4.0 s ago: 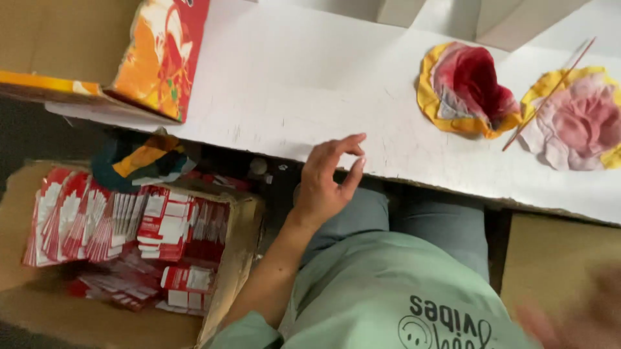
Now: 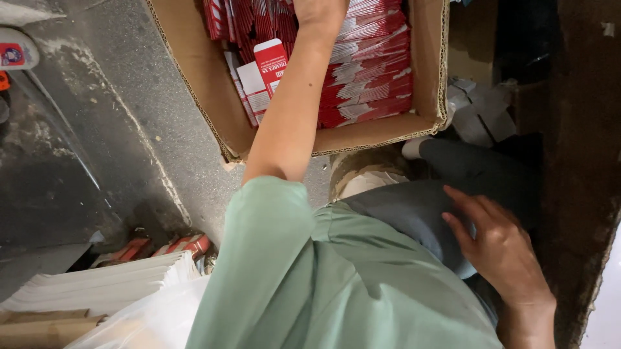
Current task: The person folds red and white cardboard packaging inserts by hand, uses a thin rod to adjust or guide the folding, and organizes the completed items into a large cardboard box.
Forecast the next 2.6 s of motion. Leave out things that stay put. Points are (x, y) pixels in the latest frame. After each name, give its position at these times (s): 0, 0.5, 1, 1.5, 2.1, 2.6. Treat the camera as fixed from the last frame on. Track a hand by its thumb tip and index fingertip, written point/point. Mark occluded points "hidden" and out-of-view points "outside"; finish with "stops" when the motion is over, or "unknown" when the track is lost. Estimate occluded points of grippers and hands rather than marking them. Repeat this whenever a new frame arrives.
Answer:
stack of flat red and white cartons: hidden hidden hidden outside (557, 170) outside
right hand: (447, 215)/(450, 188) (450, 215)/(452, 187) (454, 214)/(457, 187) (471, 207)/(476, 181) outside outside

